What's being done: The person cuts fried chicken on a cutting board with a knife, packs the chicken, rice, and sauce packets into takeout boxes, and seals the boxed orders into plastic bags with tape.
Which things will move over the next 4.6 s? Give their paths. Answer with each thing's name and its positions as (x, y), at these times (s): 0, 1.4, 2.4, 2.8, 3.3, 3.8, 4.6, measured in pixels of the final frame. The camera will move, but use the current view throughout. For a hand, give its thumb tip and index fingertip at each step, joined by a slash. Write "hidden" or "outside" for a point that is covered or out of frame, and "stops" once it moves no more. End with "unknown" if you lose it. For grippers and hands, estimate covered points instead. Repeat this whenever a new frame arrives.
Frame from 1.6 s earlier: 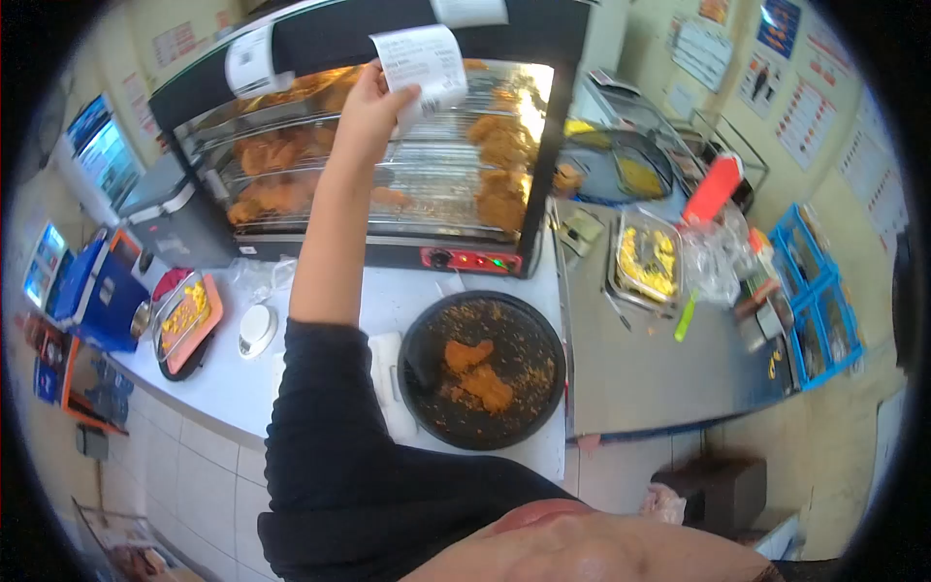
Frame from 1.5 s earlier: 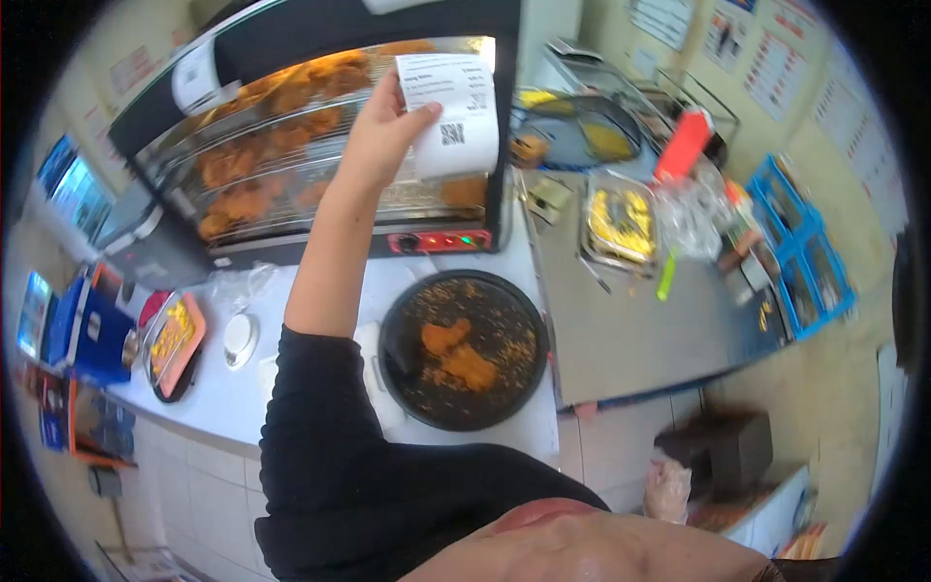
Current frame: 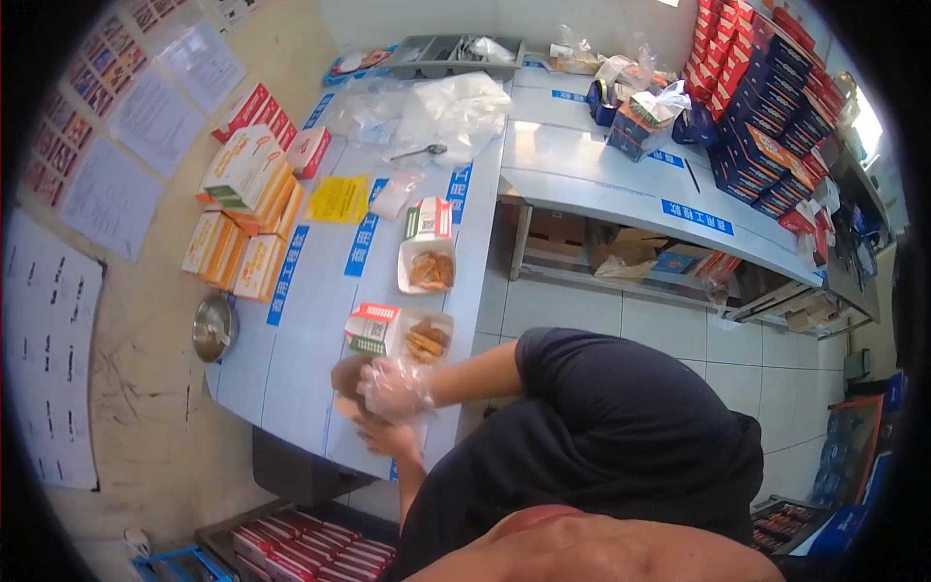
brown paper wrapper: (352, 383) hidden hidden hidden hidden hidden (445, 393)
bagged white and red box: hidden (640, 81) (642, 87) (653, 58) hidden hidden hidden
left hand: (400, 414)/(358, 415) (585, 81)/(586, 78) (648, 100)/(646, 103) (640, 41)/(644, 45) outside unknown
right hand: (390, 410)/(380, 402) (686, 157)/(678, 158) (684, 156)/(669, 158) stops

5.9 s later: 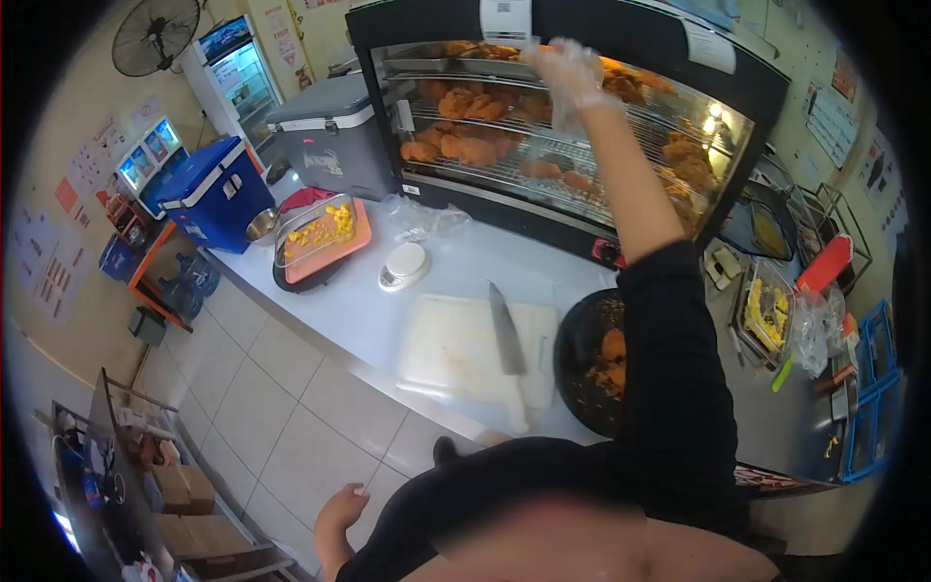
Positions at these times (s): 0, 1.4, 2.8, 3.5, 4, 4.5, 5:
white order receipt: (505, 19) (164, 288) hidden hidden (300, 61) (307, 189) (287, 415)
gray cooler lid: (320, 102) (320, 102) (317, 77) (317, 76) (327, 72) (312, 108) (312, 108)
wrapped rice portion: hidden hidden (371, 98) (362, 105) (274, 150) (176, 428) (233, 539)
wrapped rice portion: hidden hidden hidden hidden (262, 159) (165, 433) (225, 543)
left hand: (369, 494)/(360, 484) (177, 291)/(177, 274) (293, 40)/(298, 38) (294, 42)/(298, 38) (287, 78)/(289, 67) (238, 219)/(241, 212) (297, 365)/(303, 363)
right hand: (531, 66)/(553, 51) (198, 299)/(207, 296) (360, 99)/(380, 98) (354, 107)/(372, 103) (255, 166)/(280, 144) (160, 423)/(176, 444) (221, 538)/(238, 549)

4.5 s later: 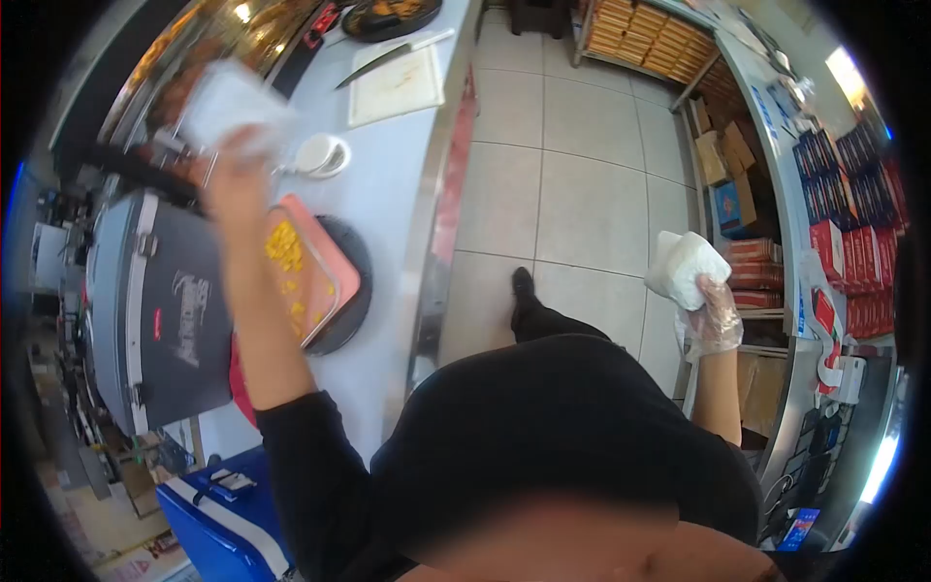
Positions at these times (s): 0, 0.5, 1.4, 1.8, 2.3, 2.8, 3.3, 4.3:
white order receipt: (236, 109) (535, 25) (695, 53) (795, 234) (797, 234) (846, 243) (851, 264) hidden
wrapped rice portion: (669, 262) (704, 171) (783, 163) (839, 236) (848, 279) (859, 286) (881, 255) outside
wrapped rice portion: (694, 272) (712, 187) (782, 177) (836, 251) (846, 297) (857, 305) (880, 276) outside
red and white takeout box: hidden hidden hidden hidden hidden hidden (861, 267) outside
red and white takeout box: hidden hidden hidden (873, 252) (873, 252) (873, 252) (874, 254) outside
long white paper strip: hidden hidden (806, 315) (806, 315) (806, 315) (829, 239) (856, 239) hidden
left hand: (250, 175)/(244, 146) (463, 292)/(457, 292) (703, 78)/(702, 80) (813, 244)/(804, 247) (808, 231)/(805, 227) (857, 243)/(851, 250) (858, 255)/(856, 257) outside
right hand: (693, 278)/(687, 253) (712, 183)/(704, 179) (781, 168)/(780, 174) (837, 243)/(834, 250) (849, 297)/(844, 299) (862, 305)/(856, 309) (883, 273)/(881, 284) outside

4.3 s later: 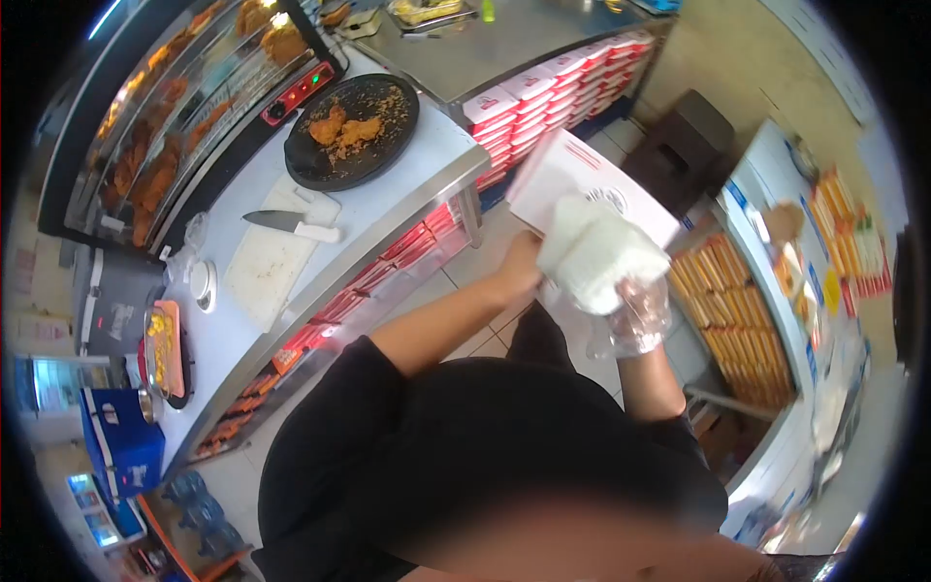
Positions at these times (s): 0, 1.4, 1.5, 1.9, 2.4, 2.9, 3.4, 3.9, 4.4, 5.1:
white order receipt: hidden hidden (478, 23) (498, 3) (435, 30) (446, 22) (457, 26) (541, 151) (483, 410) (253, 401)
wrapped rice portion: (576, 233) outside outside outside outside outside outside hidden hidden hidden
wrapped rice portion: (611, 266) outside outside outside (545, 1) outside (486, 50) hidden hidden hidden
red and white takeout box: (582, 215) (532, 60) (517, 38) (546, 26) (537, 11) (543, 6) stops
red and white takeout box: (594, 194) outside outside outside (478, 12) (486, 13) (485, 22) (485, 30) stops
fried chicken cutlet: (327, 125) (327, 125) (327, 125) (327, 125) (327, 125) (327, 125) (327, 125) (327, 125) (310, 107) (282, 260)
left hand: (564, 244)/(569, 242) (514, 43)/(508, 39) (503, 9)/(504, 17) outside (476, 34)/(460, 18) (475, 4)/(480, 17) outside/(439, 5) (545, 148)/(529, 163) (500, 404)/(488, 401) (249, 415)/(245, 409)
right hand: (614, 283)/(621, 240) outside outside outside outside outside (483, 41)/(483, 43) (425, 68)/(414, 76) (305, 114)/(312, 107) (291, 219)/(292, 213)

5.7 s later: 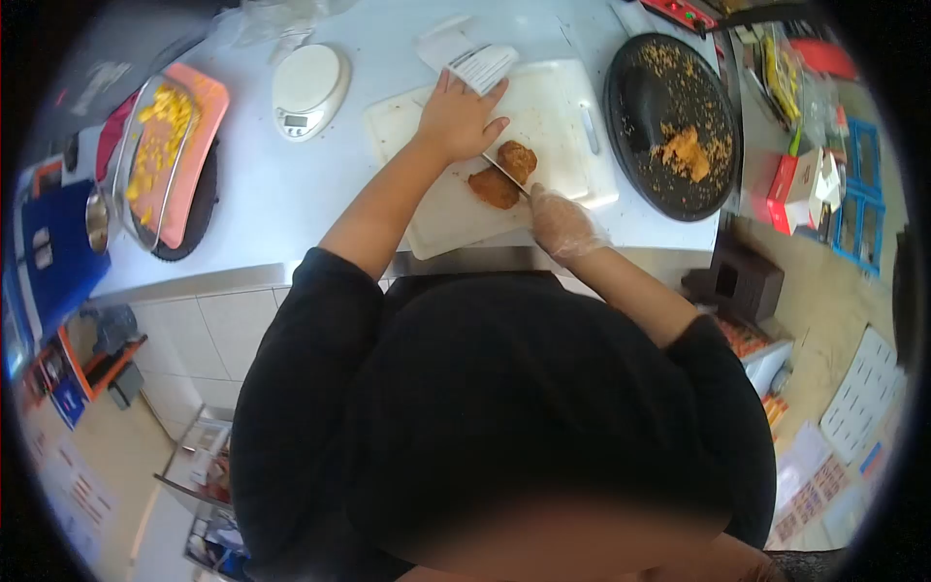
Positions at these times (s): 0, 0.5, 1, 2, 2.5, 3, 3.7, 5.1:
white order receipt: (468, 57) (472, 58) (461, 72) (552, 34) hidden hidden (693, 148) (405, 95)
fried chicken cutlet: (502, 175) (502, 175) (502, 175) (502, 175) (507, 156) (487, 167) hidden hidden
white-handled kitchen knife: (509, 178) (488, 182) (482, 198) (527, 145) (573, 121) (573, 121) (573, 121) (569, 93)
left hand: (503, 118)/(505, 79) (489, 125)/(497, 85) (478, 140)/(486, 105) (546, 85)/(561, 57) (319, 110)/(324, 75) (471, 126)/(480, 84) (693, 174)/(691, 138) (396, 155)/(361, 61)
right hand: (538, 209)/(540, 203) (525, 216)/(528, 213) (514, 242)/(518, 231) (552, 189)/(554, 187) (489, 161)/(507, 146) (481, 176)/(483, 164) (804, 184)/(804, 183) (597, 166)/(600, 147)

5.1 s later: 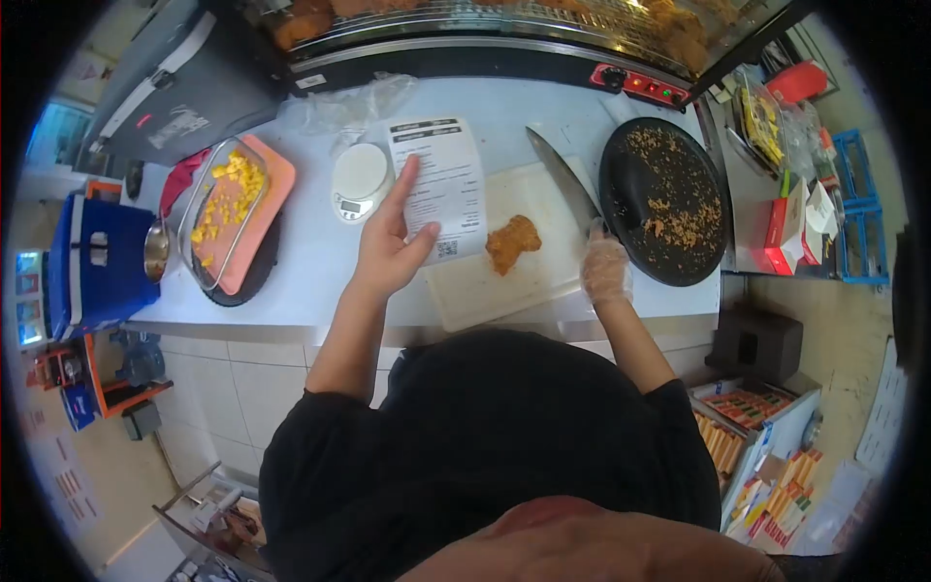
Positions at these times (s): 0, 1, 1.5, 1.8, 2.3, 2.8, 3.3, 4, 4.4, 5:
white order receipt: (438, 186) (516, 133) (502, 147) (539, 142) (506, 131) (544, 177) (750, 234) (774, 277) (776, 252) (803, 248)
red and white takeout box: (786, 230) (786, 230) (786, 230) (786, 230) (786, 230) (786, 230) (786, 230) (781, 221) (780, 207) (803, 211)
fried chicken cutlet: (512, 243) (512, 243) (512, 243) (512, 243) (512, 243) (503, 257) (720, 306) (808, 230) (809, 234) (807, 225)
white-handled kitchen knife: (569, 185) (507, 240) (499, 250) (534, 230) (568, 191) (590, 200) (590, 200) (590, 200) (590, 200) hidden
left hand: (432, 229)/(410, 161) (527, 190)/(533, 159) (513, 202)/(519, 170) (545, 188)/(551, 159) (511, 176)/(475, 92) (543, 219)/(503, 123) (733, 262)/(753, 226) (781, 246)/(767, 250) (778, 225)/(767, 229) (805, 240)/(799, 229)
right hand: (595, 245)/(597, 228) (535, 273)/(536, 270) (522, 286)/(524, 281) (561, 263)/(561, 262) (576, 229)/(586, 218) (502, 252)/(497, 233) (728, 322)/(722, 299) (813, 231)/(814, 232) (817, 232)/(814, 231) (813, 231)/(810, 224)

